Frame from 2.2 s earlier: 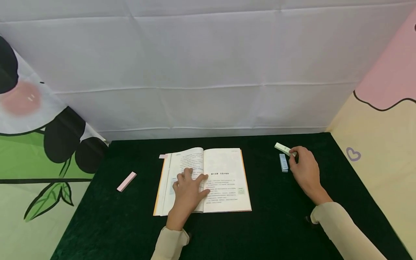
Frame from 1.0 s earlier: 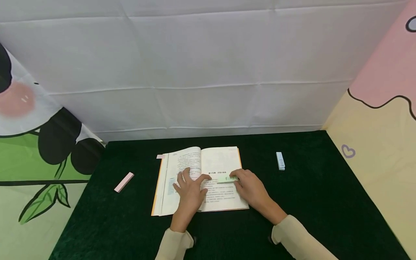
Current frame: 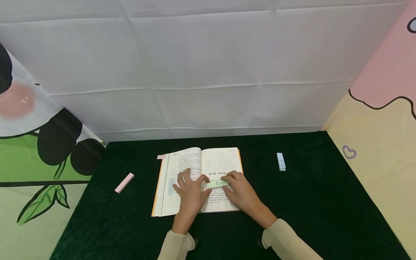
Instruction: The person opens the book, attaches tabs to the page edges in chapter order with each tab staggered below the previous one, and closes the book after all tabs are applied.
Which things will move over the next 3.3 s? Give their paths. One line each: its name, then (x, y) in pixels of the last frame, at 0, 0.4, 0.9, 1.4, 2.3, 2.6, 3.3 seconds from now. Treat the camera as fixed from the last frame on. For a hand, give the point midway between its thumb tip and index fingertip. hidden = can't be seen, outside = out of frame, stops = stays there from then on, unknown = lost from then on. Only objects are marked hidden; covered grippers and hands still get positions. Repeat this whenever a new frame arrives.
single green sticky tab: hidden hidden (223, 179) (238, 167) (243, 167) stops
right hand: (216, 183) (216, 184) (222, 178) (236, 165) (241, 165) stops

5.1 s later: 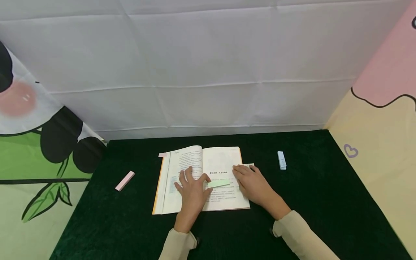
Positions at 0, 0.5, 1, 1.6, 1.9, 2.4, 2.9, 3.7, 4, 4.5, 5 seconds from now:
green sticky tab pad: (218, 183) (215, 182) (196, 174) (189, 171) (188, 171) (175, 166) (149, 170) (148, 177) stops
left hand: (204, 185) (201, 183) (183, 176) (176, 173) (175, 173) (161, 169) (139, 177) (139, 183) (144, 176) (183, 175) (188, 177)
right hand: (228, 176) (223, 182) (211, 184) (196, 184) (190, 188) stops

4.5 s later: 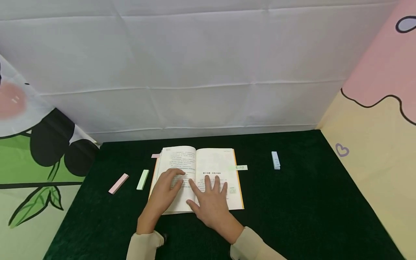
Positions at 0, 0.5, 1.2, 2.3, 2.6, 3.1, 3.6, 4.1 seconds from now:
single green sticky tab: (239, 168) (239, 168) (239, 168) (224, 159) (216, 159) (205, 159) (194, 158) (181, 157)
left hand: (178, 177) (183, 179) (198, 182) (201, 183) (200, 183) (197, 181) (194, 184) (181, 184)
right hand: (183, 190) (185, 189) (212, 187) (213, 184) (204, 184) (199, 187) (197, 189) (200, 187)

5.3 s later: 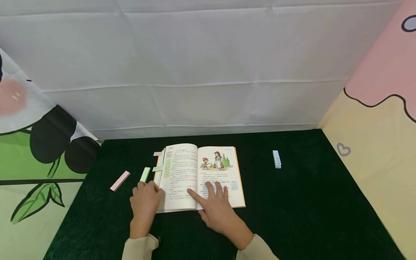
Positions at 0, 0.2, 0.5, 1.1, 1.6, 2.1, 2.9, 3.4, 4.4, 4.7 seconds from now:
left hand: (154, 191) (152, 188) (164, 179) (181, 178) (184, 178) (195, 181) (197, 182) stops
right hand: (187, 200) (187, 200) (186, 201) (187, 202) (190, 199) (204, 188) (228, 180) stops

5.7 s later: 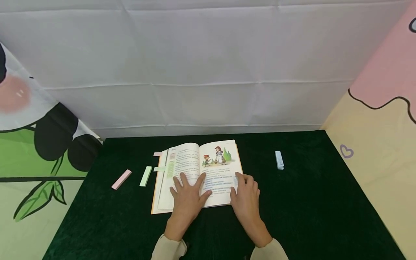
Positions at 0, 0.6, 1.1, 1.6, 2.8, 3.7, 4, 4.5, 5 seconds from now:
left hand: (201, 183) (203, 182) (204, 182) (203, 181) (192, 180) (175, 178) (169, 181) (159, 184) (155, 182)
right hand: (228, 181) (233, 178) (225, 180) (211, 182) (195, 195) (198, 188) (192, 192) (192, 196) (191, 198)

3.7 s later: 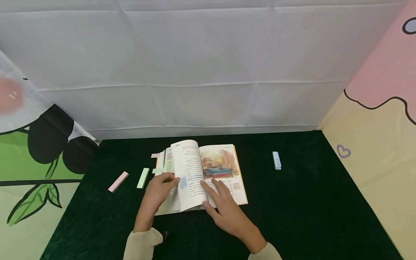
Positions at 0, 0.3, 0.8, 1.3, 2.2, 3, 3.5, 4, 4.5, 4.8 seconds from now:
left hand: (173, 181) (166, 183) (156, 186) (151, 185) (137, 182) (131, 183) (165, 171) (182, 175) (192, 177) (197, 179)
right hand: (196, 191) (190, 195) (190, 199) (189, 201) (188, 199) (185, 199) (185, 200) (185, 200) (195, 195) (205, 191)

